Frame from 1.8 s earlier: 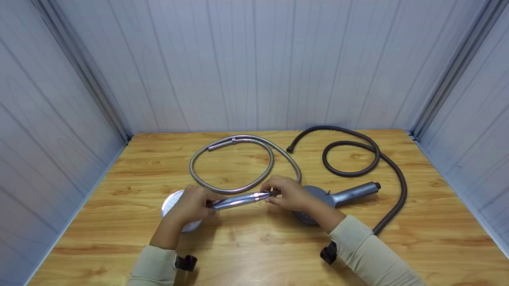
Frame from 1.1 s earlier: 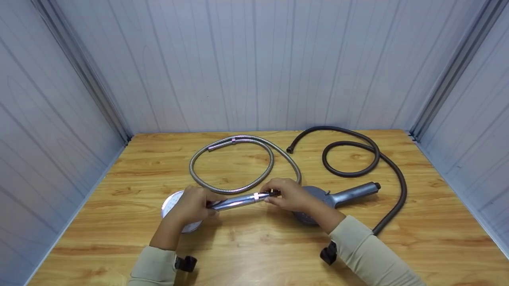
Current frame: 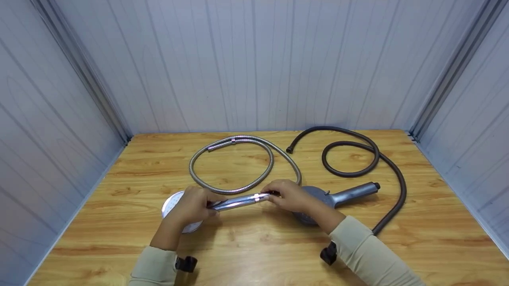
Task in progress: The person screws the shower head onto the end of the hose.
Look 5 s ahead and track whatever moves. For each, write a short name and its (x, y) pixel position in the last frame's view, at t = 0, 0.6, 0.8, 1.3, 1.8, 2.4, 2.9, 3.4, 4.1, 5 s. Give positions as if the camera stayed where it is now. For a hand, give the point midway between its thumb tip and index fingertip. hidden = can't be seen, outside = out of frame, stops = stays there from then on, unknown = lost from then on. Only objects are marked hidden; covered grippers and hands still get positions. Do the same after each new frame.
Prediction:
left hand: (221, 204) (221, 204) (221, 205) (220, 204) (220, 204) (220, 205) (219, 204) (218, 204) (214, 203) (207, 206)
right hand: (261, 194) (261, 195) (261, 195) (261, 195) (261, 195) (260, 196) (260, 197) (259, 195) (255, 195) (248, 198)

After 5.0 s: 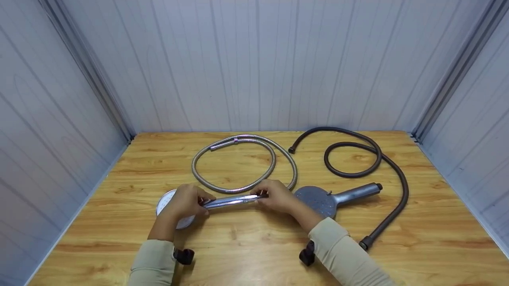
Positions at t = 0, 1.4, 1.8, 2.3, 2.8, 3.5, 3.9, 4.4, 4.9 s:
left hand: (209, 205) (207, 201) (205, 198) (204, 196) (199, 191) (202, 190) (209, 193) (216, 198) (222, 198)
right hand: (250, 197) (247, 197) (248, 194) (250, 190) (253, 190) (256, 190) (256, 192) (257, 195) (260, 198)

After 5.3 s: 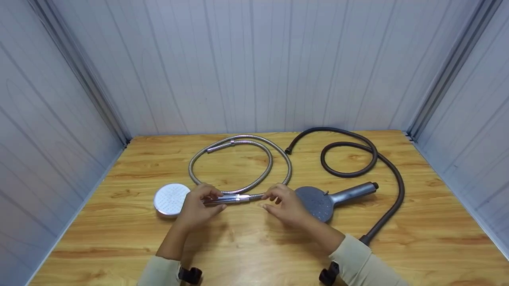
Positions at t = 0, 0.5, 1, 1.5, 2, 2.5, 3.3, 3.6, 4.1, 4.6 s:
left hand: (222, 200) (223, 203) (229, 205) (232, 207) (239, 210) (248, 212) (258, 214) (262, 215) (267, 215) (272, 214)
right hand: (261, 202) (266, 204) (270, 207) (279, 206) (287, 211) (295, 213) (308, 216) (313, 216) (321, 215) (329, 216)

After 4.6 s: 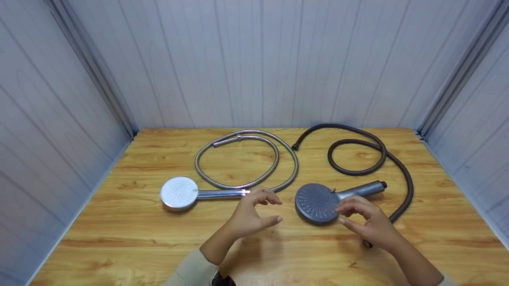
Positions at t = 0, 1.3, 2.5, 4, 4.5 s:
left hand: (278, 210) (297, 210) (316, 211) (334, 209) (340, 205)
right hand: (335, 214) (359, 219) (374, 221) (376, 222) (375, 225)

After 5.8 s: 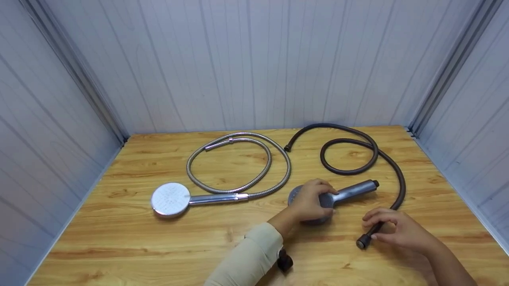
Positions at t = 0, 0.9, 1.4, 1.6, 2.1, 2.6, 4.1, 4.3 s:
dark gray shower head: (332, 198) (332, 197) (324, 203) (322, 201) (323, 202) (323, 204) (309, 200) (307, 199)
left hand: (333, 201) (333, 202) (327, 202) (327, 200) (329, 200) (331, 204) (316, 199) (314, 198)
right hand: (365, 229) (364, 233) (364, 234) (363, 234) (361, 237) (359, 233) (360, 212) (361, 209)

